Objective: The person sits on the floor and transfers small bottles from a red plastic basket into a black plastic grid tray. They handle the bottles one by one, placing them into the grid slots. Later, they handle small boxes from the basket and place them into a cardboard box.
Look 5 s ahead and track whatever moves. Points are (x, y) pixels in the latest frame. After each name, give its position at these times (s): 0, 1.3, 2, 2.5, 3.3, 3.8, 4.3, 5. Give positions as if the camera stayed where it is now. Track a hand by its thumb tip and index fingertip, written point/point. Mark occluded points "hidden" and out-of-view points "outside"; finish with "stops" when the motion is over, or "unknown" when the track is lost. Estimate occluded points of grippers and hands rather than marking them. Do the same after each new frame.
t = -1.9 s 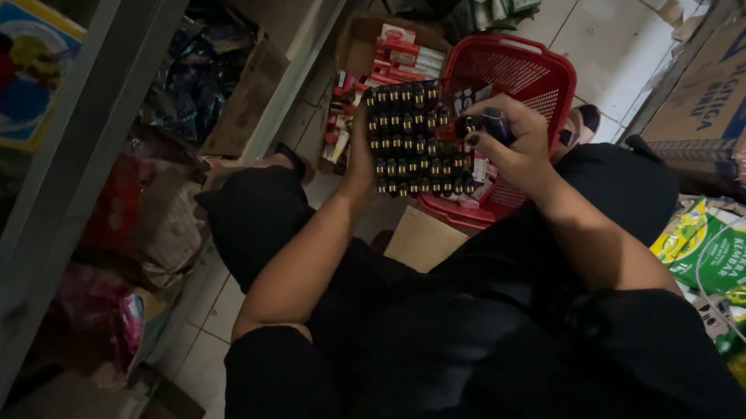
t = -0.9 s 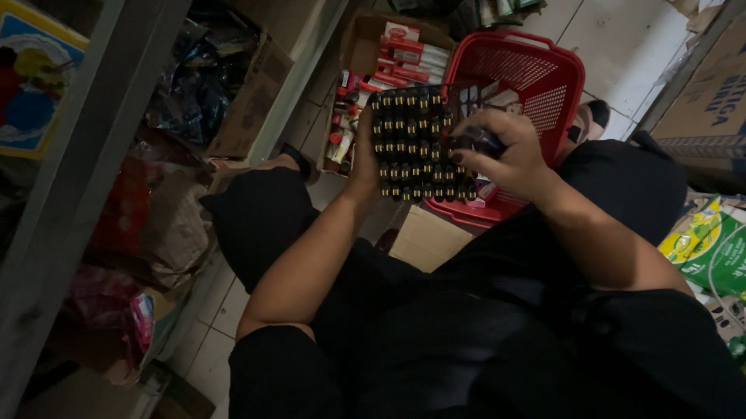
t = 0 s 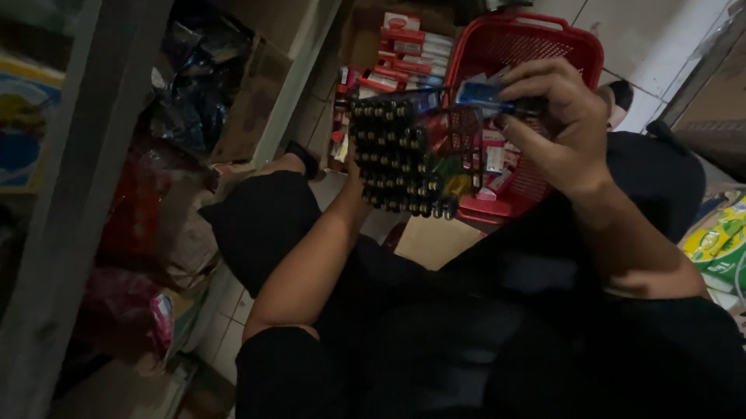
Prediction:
black grid tray of gold-topped items: (414, 151) (435, 155) (414, 86) (403, 63) (313, 6) (300, 21) hidden hidden
left hand: (377, 106)/(415, 113) (385, 115)/(416, 110) (340, 79)/(382, 67) (329, 83)/(362, 85) (361, 102)/(357, 104) (365, 111)/(366, 116) (375, 118)/(374, 123) (391, 125)/(390, 125)
right hand: (502, 122)/(507, 95) (471, 120)/(442, 85) (441, 111)/(417, 81) (419, 96)/(403, 71) (319, 22)/(323, 7) (294, 20)/(307, 22) unknown

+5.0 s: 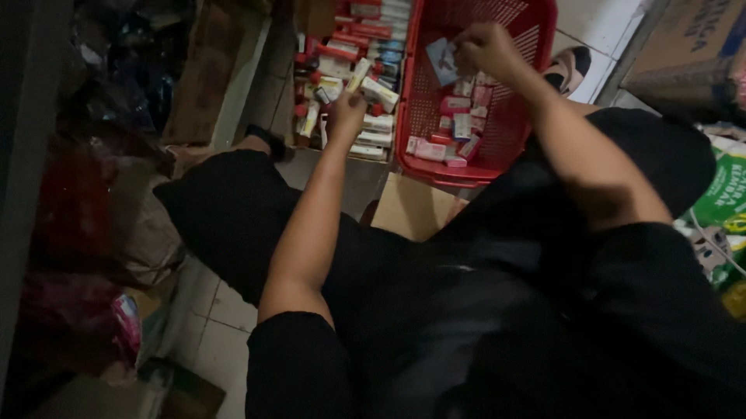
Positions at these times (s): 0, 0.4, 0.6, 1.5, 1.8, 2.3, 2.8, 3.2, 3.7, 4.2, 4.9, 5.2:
light blue open box with bird picture: (443, 62) (443, 62) (443, 62) (443, 62) (435, 44) (435, 26) (382, 24) (358, 16) outside outside (360, 7) (359, 6)
left hand: (362, 98)/(360, 99) (396, 131)/(382, 114) (400, 153)/(375, 124) (407, 149)/(370, 114) (412, 141)/(371, 108) (410, 132)/(370, 110) (339, 54)/(319, 12) (277, 43)/(269, 24) (284, 22)/outside (293, 20)/outside stops
right hand: (463, 45)/(456, 46) (457, 91)/(465, 72) (451, 73)/(459, 54) outside/(447, 12) (461, 12)/(454, 27) (461, 34)/(447, 43) (415, 83)/(415, 79) (367, 77)/(362, 54) (337, 109)/(334, 91) (356, 110)/(351, 95) (349, 108)/(358, 99) (360, 110)/(370, 98)

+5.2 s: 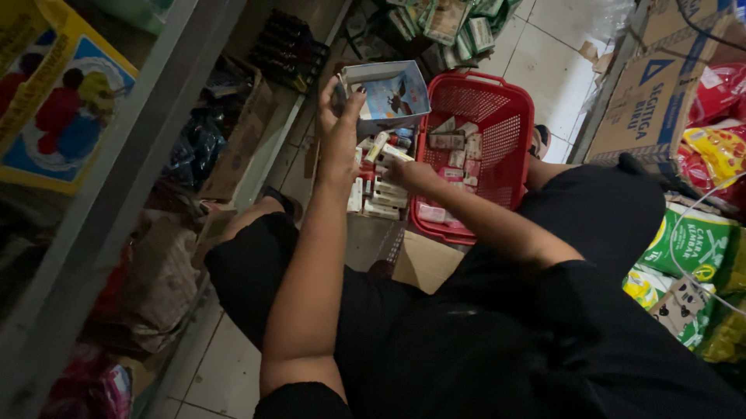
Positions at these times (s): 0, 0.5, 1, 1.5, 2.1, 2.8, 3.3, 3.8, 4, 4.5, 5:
light blue open box with bird picture: (386, 95) (390, 100) (420, 126) (427, 135) (415, 134) (381, 94) (356, 107) (353, 91) (341, 90) (338, 79) (361, 77)
small red-capped bottle: hidden (440, 123) (473, 97) (448, 123) (429, 101) (403, 71) (385, 71) (364, 72) (353, 74) (350, 64) (379, 57)
small red-capped bottle: hidden hidden hidden hidden (451, 135) (400, 92) (369, 95) (371, 91) (361, 92) (359, 83) (384, 77)
left hand: (357, 95)/(339, 77) (361, 98)/(348, 84) (395, 117)/(382, 106) (410, 124)/(391, 108) (402, 122)/(391, 110) (350, 95)/(337, 80) (318, 111)/(305, 93) (319, 102)/(298, 85) (312, 102)/(288, 86) (306, 95)/(283, 79) (325, 77)/(309, 62)
right hand: (386, 176)/(394, 167) (450, 126)/(441, 120) (485, 102)/(480, 84) (464, 119)/(465, 106) (452, 146)/(448, 121) (464, 116)/(460, 108) (421, 156)/(416, 152) (345, 175)/(340, 159) (336, 171)/(334, 154) (327, 146)/(320, 126) (351, 156)/(340, 128)

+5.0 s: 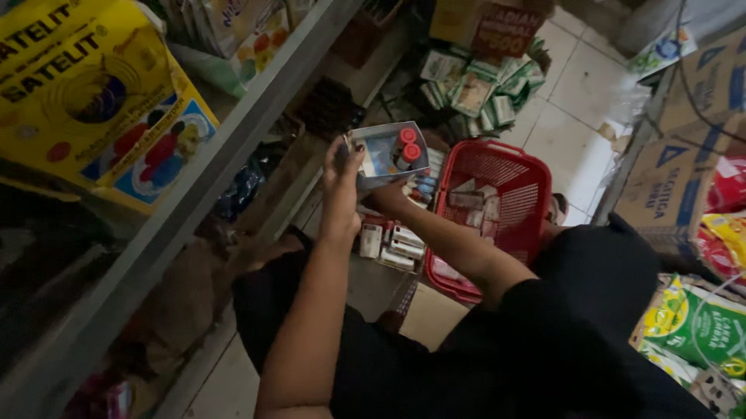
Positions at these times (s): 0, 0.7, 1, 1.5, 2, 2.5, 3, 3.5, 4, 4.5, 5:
light blue open box with bird picture: (387, 155) (417, 166) (432, 172) (429, 175) (423, 171) (432, 180) (426, 184) (429, 185) (431, 190) stops
small red-capped bottle: (404, 140) (436, 154) (450, 162) (444, 165) (436, 162) (448, 172) (445, 180) (448, 185) (450, 190) stops
small red-capped bottle: (407, 156) (437, 170) (449, 179) (445, 180) (439, 177) (448, 187) (444, 195) (446, 199) (448, 204) stops
bunch of red-capped dark bottles: hidden (517, 157) (523, 172) (497, 173) (492, 169) (492, 179) stops
left hand: (356, 154)/(343, 138) (388, 163)/(379, 148) (403, 167)/(396, 152) (400, 174)/(389, 159) (395, 172)/(381, 159) (408, 178)/(392, 162) (416, 182)/(393, 157) (417, 184)/(394, 158) (421, 187)/(397, 160) (425, 189)/(403, 163) (424, 191)/(400, 165)
right hand: (372, 214)/(364, 188) (539, 149)/(518, 147) (552, 154)/(521, 149) (519, 159)/(499, 155) (511, 154)/(494, 150) (508, 162)/(487, 159) (503, 163)/(487, 161) (504, 167)/(491, 159) (499, 169)/(492, 164) (494, 181)/(482, 171) (499, 178)/(487, 166)

